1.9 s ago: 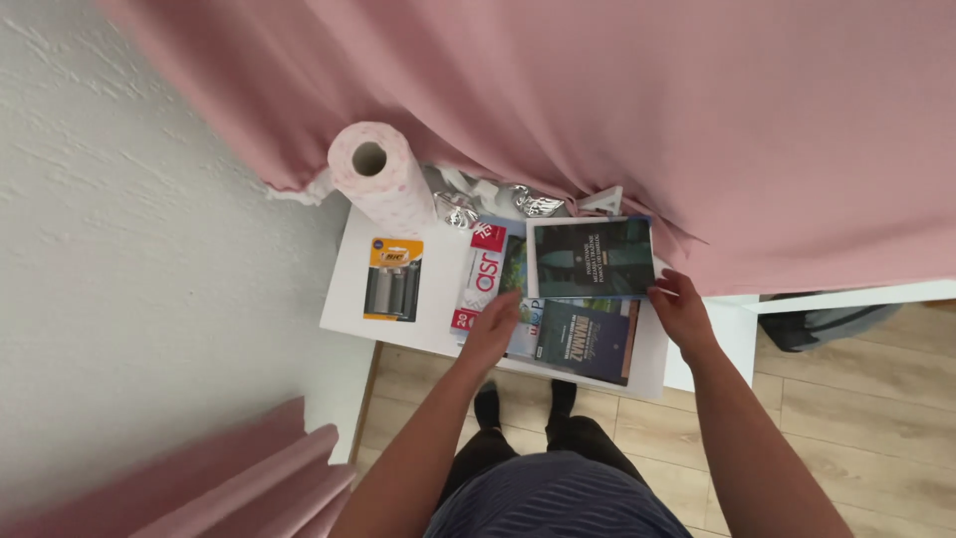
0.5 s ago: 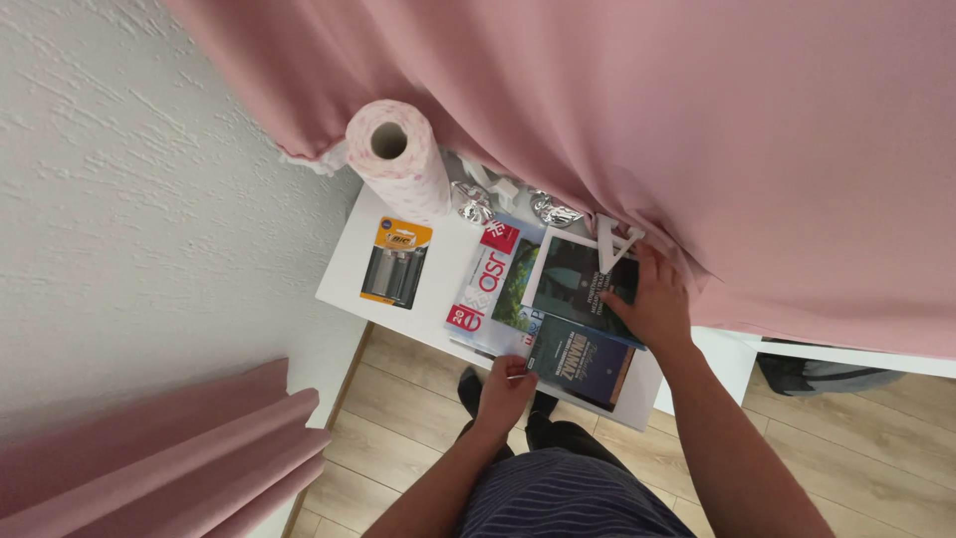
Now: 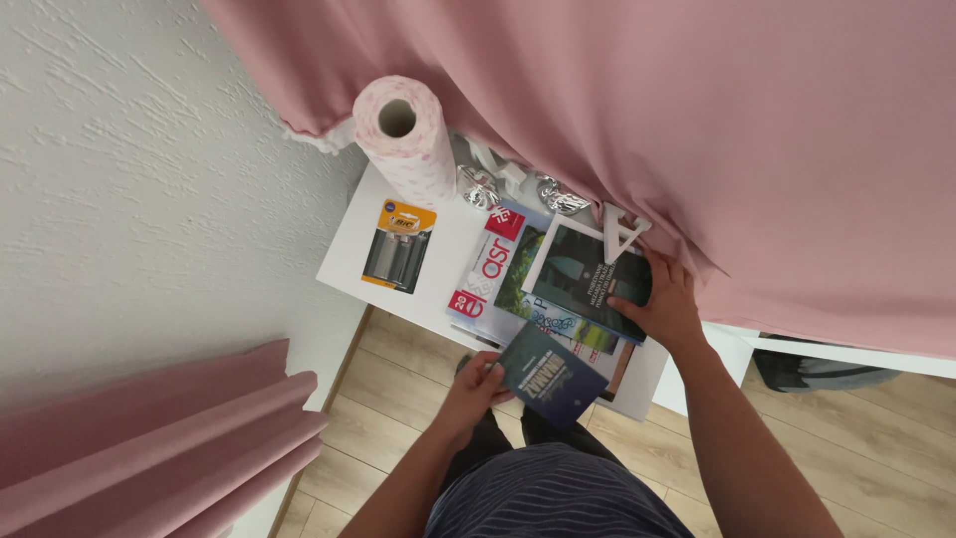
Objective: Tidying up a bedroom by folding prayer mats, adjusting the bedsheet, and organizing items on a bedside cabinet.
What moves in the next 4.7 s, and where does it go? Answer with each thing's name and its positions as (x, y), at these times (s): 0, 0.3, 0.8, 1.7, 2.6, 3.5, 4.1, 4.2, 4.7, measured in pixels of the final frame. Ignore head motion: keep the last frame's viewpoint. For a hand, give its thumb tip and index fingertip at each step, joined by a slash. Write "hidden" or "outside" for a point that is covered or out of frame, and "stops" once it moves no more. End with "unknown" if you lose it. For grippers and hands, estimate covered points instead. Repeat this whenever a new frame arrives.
dark green book with white border: (587, 278) (577, 278) (550, 281) (537, 288) (549, 312) (611, 348) (669, 356) (667, 359) (575, 335)
small blue Namaz book: (548, 377) (563, 338) (566, 333) (596, 318) (559, 325) (598, 358) (658, 367) (655, 370) (568, 343)
Poziv istine book with landscape cover: (535, 299) (535, 299) (535, 299) (535, 299) (535, 299) (535, 299) (555, 300) (558, 300) (509, 298)
left hand: (502, 365)/(508, 360) (516, 332)/(521, 326) (523, 328)/(516, 318) (524, 358)/(525, 345) (554, 325)/(542, 323) (530, 358)/(543, 322) (531, 314)/(478, 286) (530, 312)/(477, 286) (513, 334)/(479, 314)
right hand: (610, 301)/(647, 250) (606, 320)/(632, 270) (591, 342)/(613, 299) (597, 280)/(590, 261) (569, 342)/(596, 298) (605, 372)/(607, 342) (664, 384)/(671, 375) (662, 387)/(668, 379) (572, 338)/(580, 292)

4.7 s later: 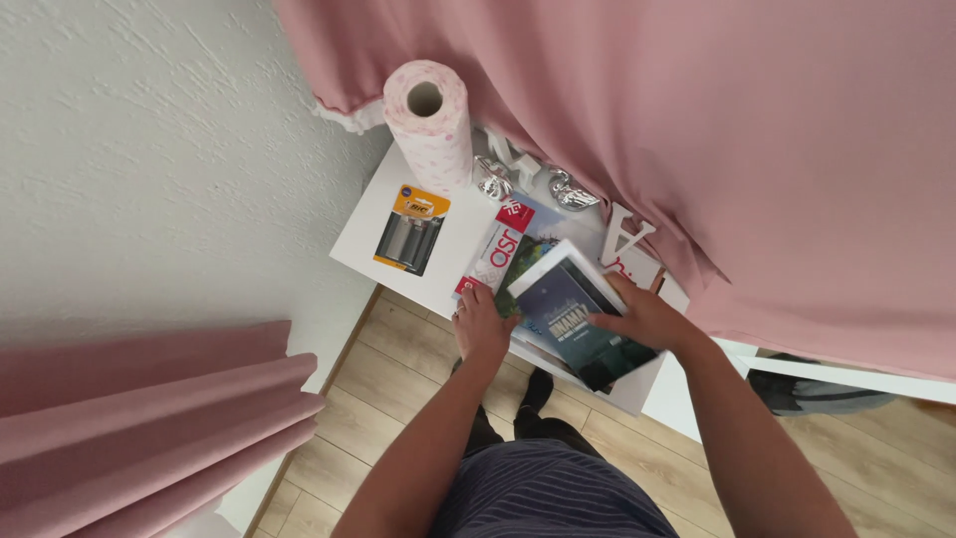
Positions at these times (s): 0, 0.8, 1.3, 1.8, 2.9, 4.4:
dark green book with white border: (583, 314) (549, 320) (546, 321) (571, 297) (623, 342) (609, 335)
small blue Namaz book: (575, 323) (544, 321) (554, 337) (563, 312) (607, 365) (611, 357)
Poziv istine book with landscape cover: (523, 272) (538, 304) (556, 288) (529, 278) hidden (666, 369)
left hand: (519, 320)/(487, 298) (528, 335)/(510, 335) (528, 338)/(510, 315) (519, 312)/(513, 271) (565, 350)/(560, 320) (469, 315)/(454, 294)
right hand: (579, 318)/(588, 278) (549, 310)/(555, 268) (551, 330)/(568, 278) (564, 331)/(585, 292) (615, 378)/(628, 365) (616, 355)/(623, 330)

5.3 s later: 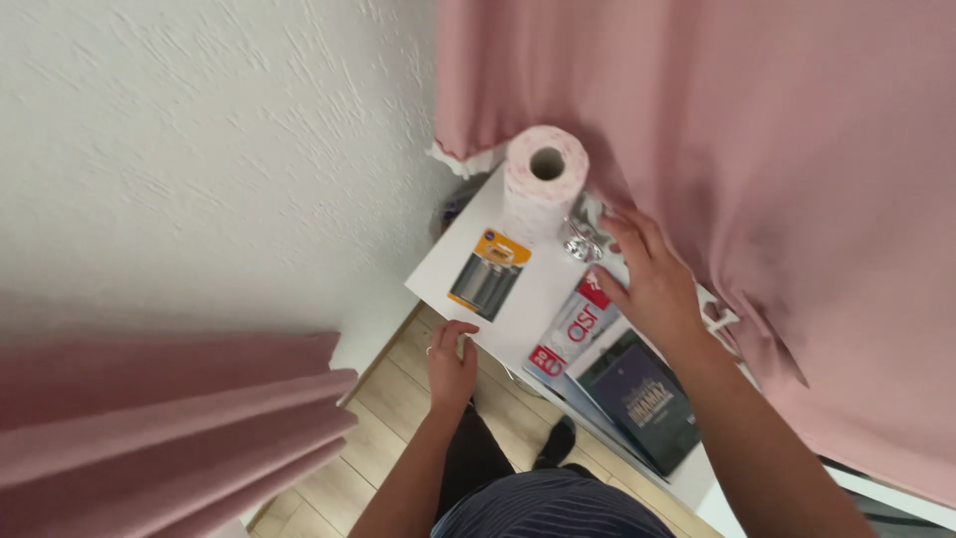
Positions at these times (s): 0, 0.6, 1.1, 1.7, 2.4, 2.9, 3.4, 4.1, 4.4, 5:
pink patterned paper towel roll: (541, 181) (519, 149) (524, 146) (530, 140) (529, 156) stops
white decorative letter A: (717, 317) (717, 317) (717, 317) (717, 317) (717, 317) (705, 309) (733, 321) (724, 350) (719, 312) (705, 294)
left hand: (467, 341)/(475, 331) (417, 273)/(429, 270) (435, 279)/(449, 269) (452, 275)/(464, 262) (512, 248)/(527, 246) (622, 277)/(643, 269) (666, 289)/(690, 275) (699, 281)/(710, 289) (703, 265)/(722, 269) (694, 277)/(730, 272)
right hand: (593, 269)/(599, 221) (516, 176)/(527, 140) (523, 184)/(526, 156) (532, 177)/(536, 135) (662, 300)/(673, 282) (682, 328)/(713, 314) (719, 334)/(746, 322) (724, 359)/(738, 344) (714, 314)/(726, 311) (701, 286)/(716, 291)

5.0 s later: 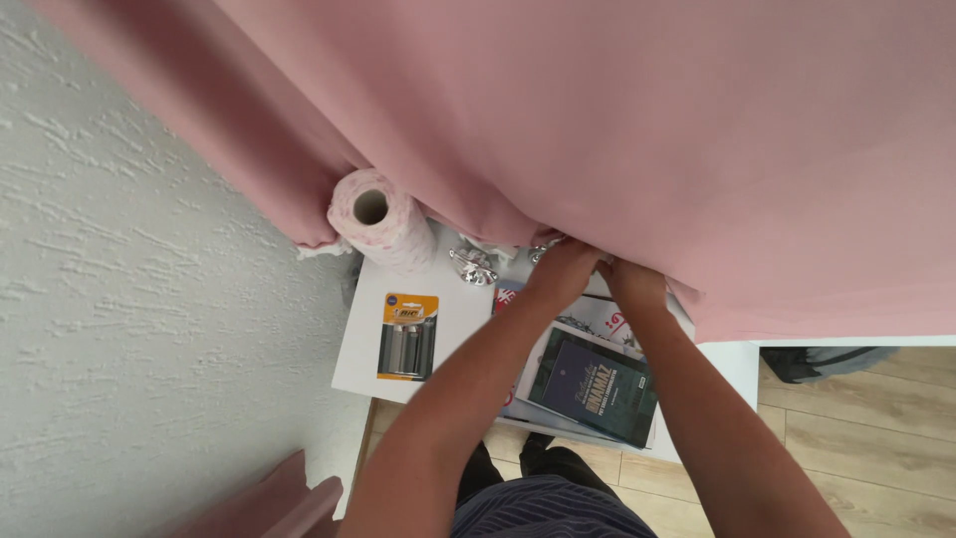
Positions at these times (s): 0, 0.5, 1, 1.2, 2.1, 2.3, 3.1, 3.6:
left hand: (584, 254)/(610, 238) (552, 304)/(564, 283) (558, 283)/(565, 257) (556, 281)/(563, 256) (575, 298)/(578, 263) (571, 296)/(580, 266) (501, 251)/(500, 239) (490, 250)/(487, 228)

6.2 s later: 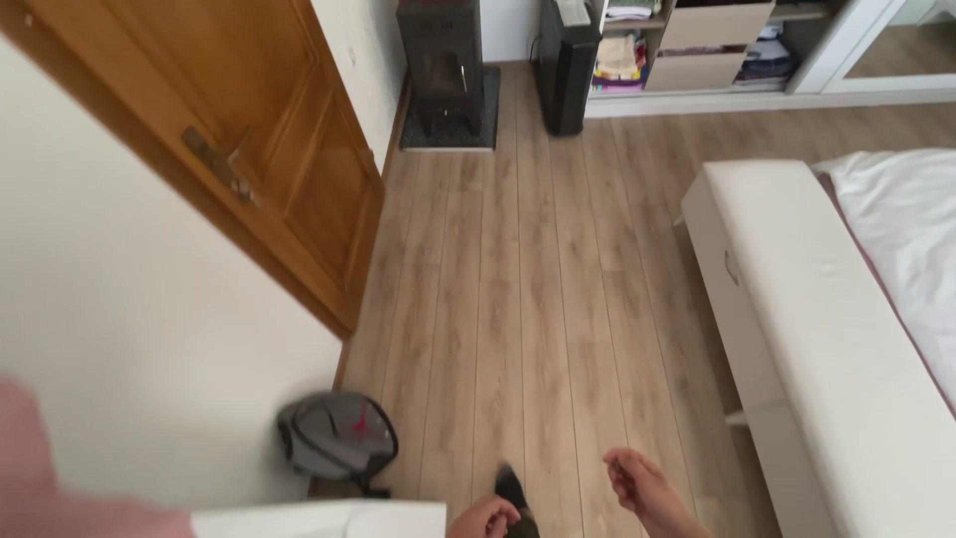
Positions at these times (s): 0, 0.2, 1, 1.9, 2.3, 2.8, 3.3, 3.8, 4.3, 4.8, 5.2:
black stove door with metal handle: (444, 72) (444, 72) (444, 72) (444, 72) (444, 72) (462, 79) (468, 84) (468, 78) (460, 85) (431, 93) (449, 84)
right hand: (621, 453)/(606, 465) (610, 349)/(593, 362) (533, 106)/(527, 112) (491, 30)/(485, 31) (493, 24)/(487, 29) (494, 48)/(488, 52) (490, 60)/(485, 64) (501, 79)/(497, 82) (501, 81)/(497, 85) (475, 70)/(474, 77) (496, 99)/(492, 102)

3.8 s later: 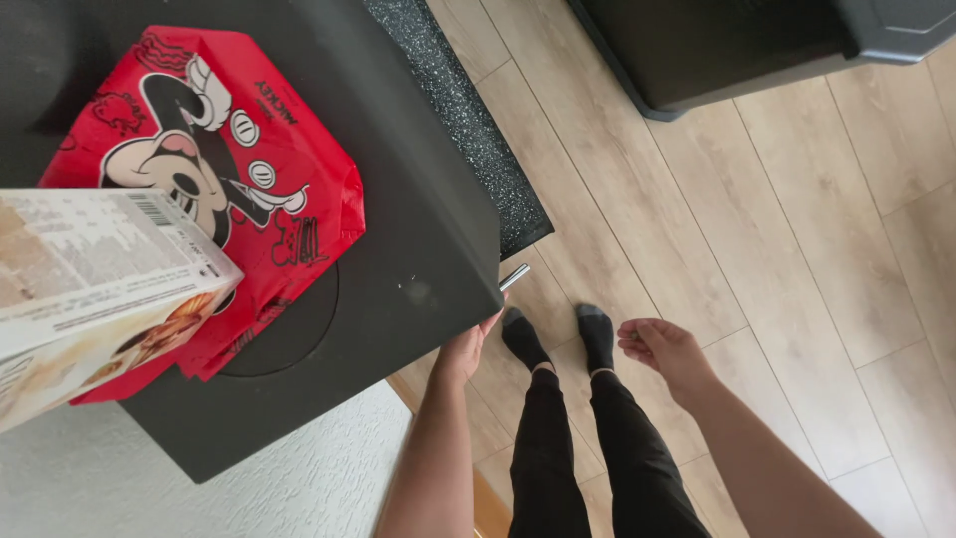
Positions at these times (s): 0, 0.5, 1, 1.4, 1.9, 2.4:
black stove door with metal handle: (494, 299) (489, 328) (451, 413) (464, 354) (480, 295) (480, 293)
left hand: (483, 297)/(484, 277) (482, 318)/(497, 307) (480, 389)/(490, 381) (496, 335)/(501, 321) (487, 293)/(492, 287) (489, 291)/(493, 284)
right hand: (642, 323)/(626, 326) (638, 316)/(623, 320) (502, 273)/(494, 264) (631, 339)/(618, 342) (618, 372)/(605, 374) (632, 370)/(614, 367)

